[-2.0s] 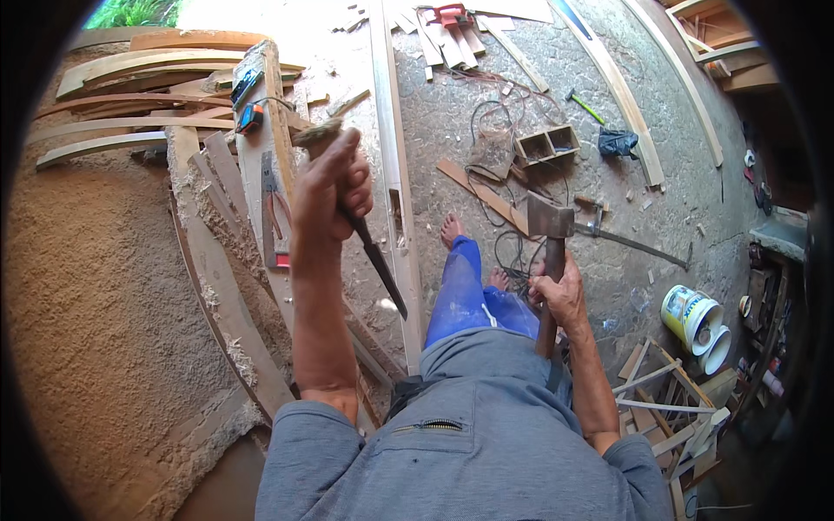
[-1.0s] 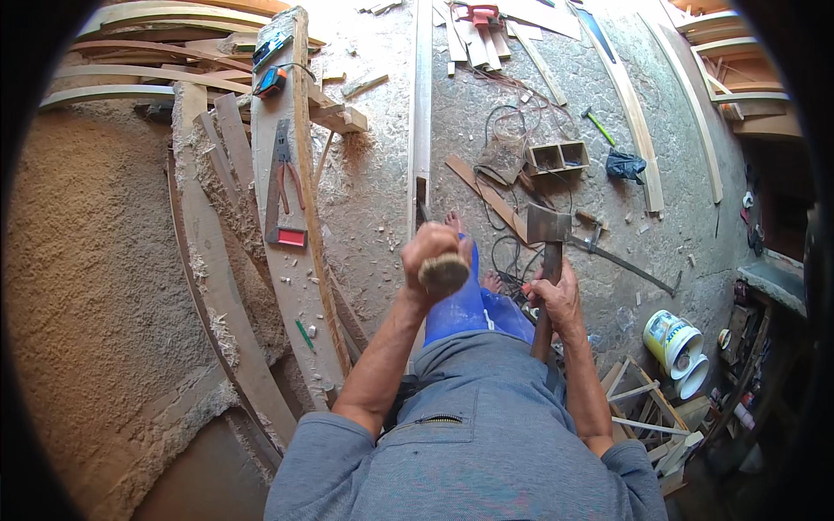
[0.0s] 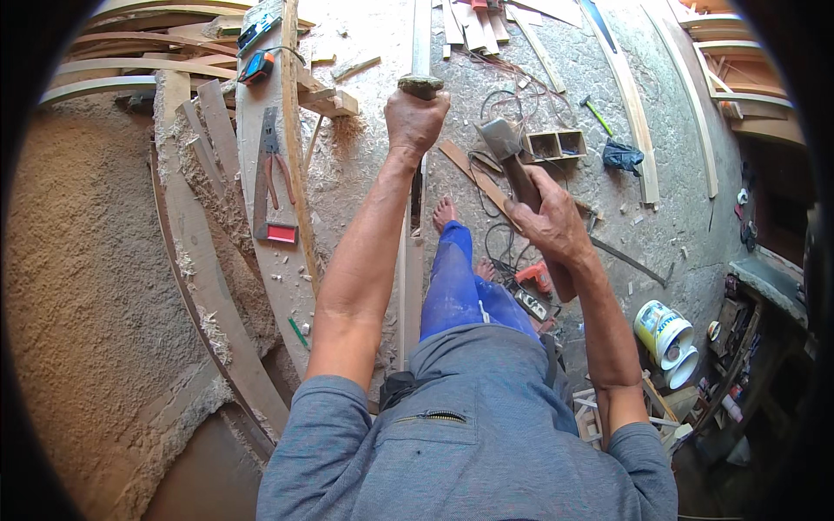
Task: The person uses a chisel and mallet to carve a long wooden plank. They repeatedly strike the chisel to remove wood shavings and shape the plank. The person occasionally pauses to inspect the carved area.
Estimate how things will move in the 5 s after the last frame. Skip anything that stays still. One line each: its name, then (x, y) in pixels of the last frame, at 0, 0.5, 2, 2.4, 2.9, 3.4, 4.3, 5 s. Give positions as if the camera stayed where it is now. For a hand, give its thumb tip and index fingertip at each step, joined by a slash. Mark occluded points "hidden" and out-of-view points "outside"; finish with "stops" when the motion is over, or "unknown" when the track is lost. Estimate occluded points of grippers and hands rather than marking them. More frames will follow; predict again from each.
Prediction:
chisel with worn wooden handle: (420, 89) (415, 95) (391, 208) (393, 222) (442, 246) (425, 238) (430, 215) (423, 189)
hatchet with wooden handle: (519, 176) (484, 53) (529, 220) (533, 246) (533, 253) (489, 259) (535, 274) (514, 262)
left hand: (447, 97)/(440, 106) (447, 103)/(436, 100) (443, 192)/(421, 191) (442, 202)/(421, 205) (476, 240)/(462, 235) (476, 229)/(465, 214) (467, 212)/(451, 209) (458, 193)/(447, 192)
right hand: (511, 202)/(517, 174) (506, 81)/(492, 59) (517, 247)/(521, 217) (521, 270)/(528, 237) (516, 290)/(524, 247) (506, 279)/(516, 249) (522, 298)/(533, 263) (519, 283)/(535, 255)

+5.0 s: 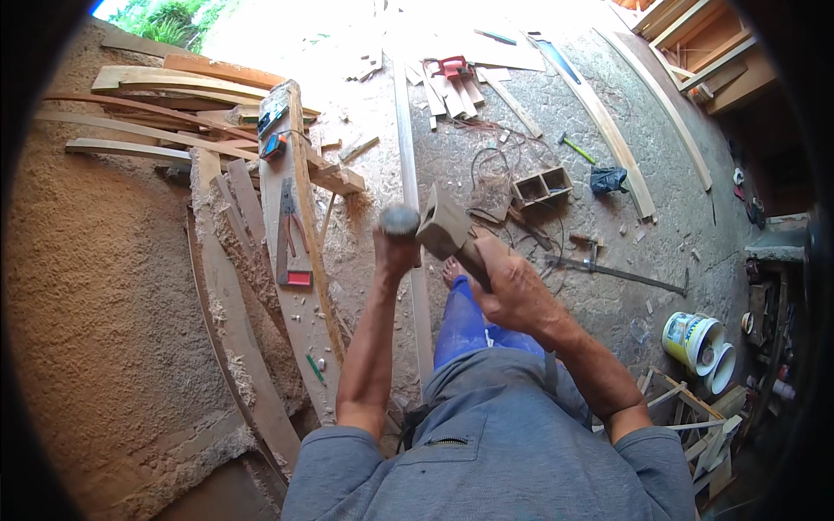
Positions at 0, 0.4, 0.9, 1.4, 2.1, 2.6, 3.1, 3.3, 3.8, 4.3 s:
chisel with worn wooden handle: (400, 221) (441, 313) (406, 236) (439, 315) (404, 198) (389, 153) (399, 148) (391, 160) (381, 180) (367, 175)
hatchet with wooden handle: (469, 255) (515, 265) (486, 218) (502, 230) (518, 267) (509, 270) (503, 245) (494, 240) (511, 265) (524, 264)
left hand: (428, 220)/(420, 222) (463, 290)/(453, 293) (437, 234)/(422, 231) (463, 294)/(452, 296) (431, 186)/(420, 192) (412, 163)/(411, 166) (415, 158)/(417, 159) (410, 169)/(409, 179) (402, 175)/(403, 179) (408, 195)/(390, 202)
right hand: (479, 273)/(484, 246) (506, 292)/(511, 260) (475, 249)/(479, 190) (499, 258)/(505, 221) (505, 290)/(514, 264) (500, 294)/(507, 271) (497, 271)/(500, 239) (487, 271)/(490, 239) (498, 285)/(505, 266) (509, 286)/(516, 272)

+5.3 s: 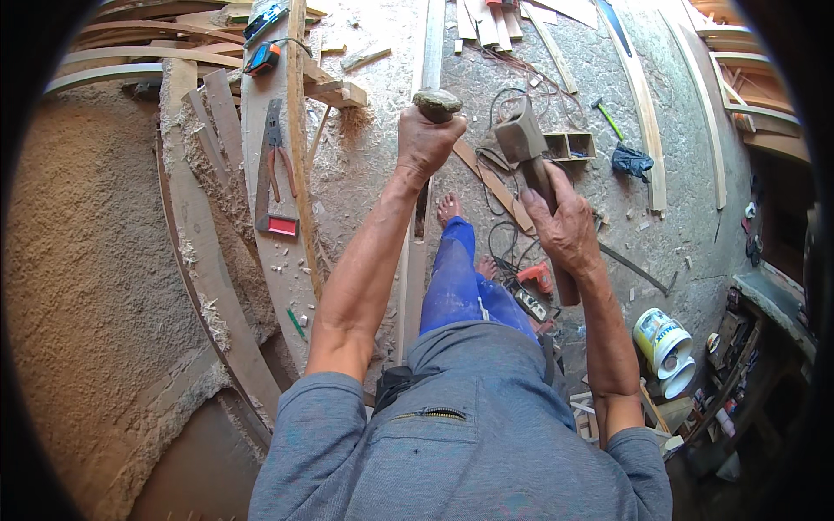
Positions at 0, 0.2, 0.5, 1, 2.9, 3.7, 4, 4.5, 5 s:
chisel with worn wooden handle: (437, 104) (420, 92) (424, 91) (428, 111) (408, 89) (427, 103) (425, 121) (400, 79) (425, 103)
hatchet with wooden handle: (534, 172) (555, 124) (525, 99) (471, 61) (546, 148) (593, 3) (536, 68) (545, 162) (547, 184)
left hand: (461, 116)/(455, 127) (448, 101)/(444, 114) (450, 103)/(446, 113) (449, 126)/(446, 126) (436, 100)/(434, 106) (455, 109)/(450, 113) (453, 119)/(447, 121) (433, 106)/(426, 111) (458, 105)/(449, 110)
right hand: (525, 193)/(540, 163) (525, 147)/(533, 118) (498, 125)/(513, 80) (503, 93)/(482, 61) (529, 177)/(536, 152) (539, 33)/(542, 12) (528, 92)/(527, 57) (529, 187)/(536, 155) (531, 208)/(542, 178)

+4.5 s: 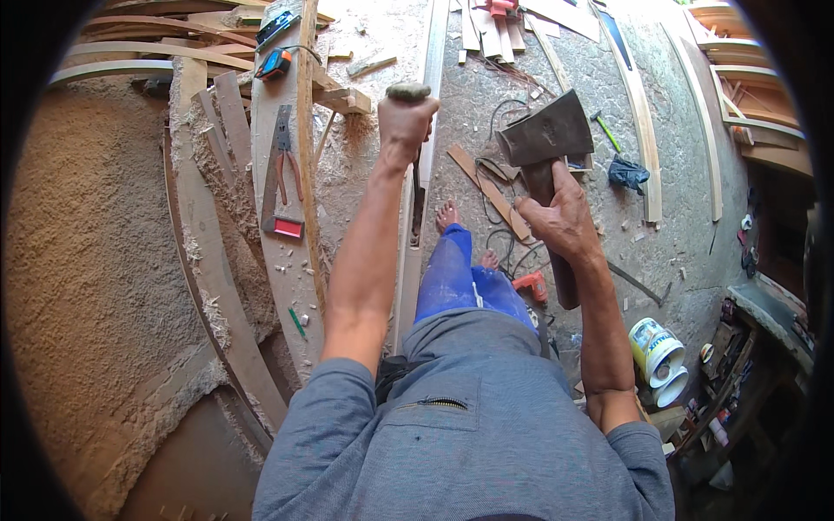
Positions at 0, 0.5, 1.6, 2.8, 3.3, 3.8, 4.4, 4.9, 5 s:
chisel with worn wooden handle: (408, 94) (430, 117) (420, 139) (452, 195) (421, 109) (425, 103) (429, 171) (414, 105) (416, 99)
hatchet with wooden handle: (540, 176) (541, 197) (554, 201) (520, 142) (544, 193) (509, 67) (547, 180) (530, 194) (525, 189)
left hand: (438, 120)/(431, 125) (461, 121)/(452, 125) (455, 125)/(448, 132) (467, 144)/(455, 149) (452, 112)/(445, 125) (448, 109)/(445, 119) (447, 136)/(442, 135) (443, 105)/(439, 115) (443, 103)/(440, 109)
right hand: (523, 199)/(532, 170) (525, 218)/(536, 191) (531, 220)/(542, 200) (519, 159)/(526, 132) (527, 215)/(536, 185) (512, 111)/(505, 75) (523, 193)/(537, 170) (513, 215)/(520, 189) (509, 209)/(519, 184)

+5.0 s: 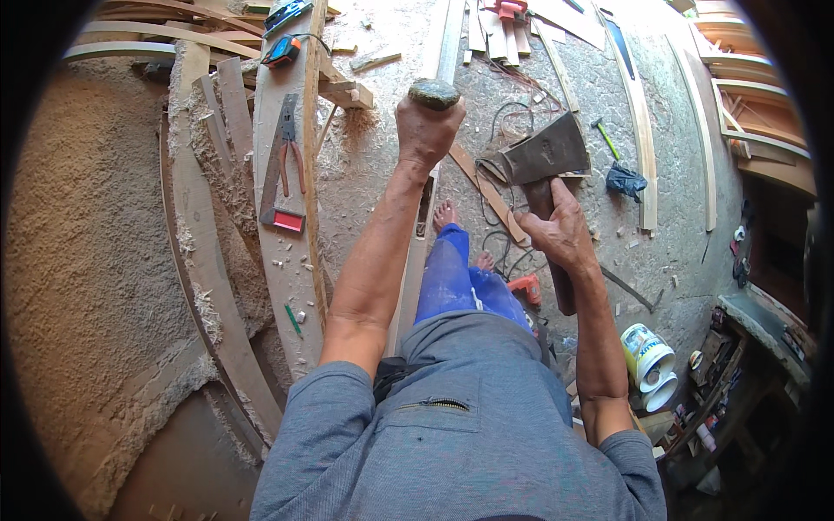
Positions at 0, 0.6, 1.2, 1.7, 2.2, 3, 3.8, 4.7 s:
chisel with worn wooden handle: (433, 94) (435, 127) (423, 73) (431, 91) (438, 95) (438, 83) (441, 76) (447, 98)
hatchet with wooden handle: (538, 193) (510, 112) (547, 183) (548, 200) (575, 83) (545, 83) (546, 140) (561, 59)
left hand: (461, 100)/(456, 106) (465, 135)/(457, 126) (445, 91)/(446, 93) (462, 94)/(456, 109) (465, 100)/(459, 105) (462, 92)/(461, 93) (471, 91)/(468, 95) (470, 107)/(465, 120)
right hand: (522, 211)/(532, 187) (532, 141)/(524, 107) (532, 209)/(542, 179) (530, 221)/(541, 197) (549, 107)/(558, 60) (528, 103)/(536, 60) (531, 162)/(539, 136) (528, 51)/(526, 32)

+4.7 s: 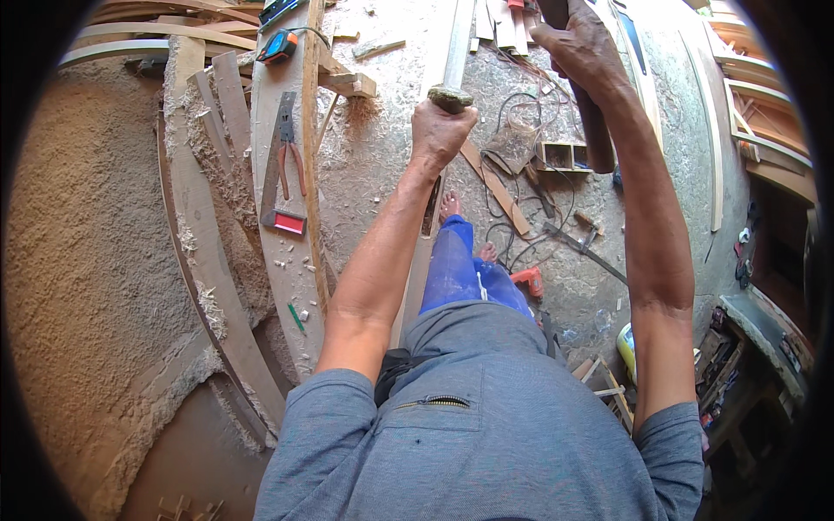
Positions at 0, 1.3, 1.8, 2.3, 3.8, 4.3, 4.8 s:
chisel with worn wooden handle: (450, 99) (464, 115) (457, 106) (457, 99) (401, 221) (408, 233) (416, 204)
hatchet with wooden handle: (573, 65) (534, 123) (590, 67) (593, 82) (520, 271) (544, 313) (480, 278)
left hand: (475, 109)/(469, 122) (489, 129)/(482, 128) (481, 120)/(475, 125) (482, 114)/(476, 121) (448, 221)/(431, 224) (444, 230)/(428, 229) (452, 208)/(446, 195)
right hand: (538, 55)/(537, 33) (528, 149)/(537, 124) (545, 42)/(552, 10) (552, 33)/(553, 10) (508, 293)/(522, 274) (528, 340)/(566, 287) (483, 315)/(495, 288)

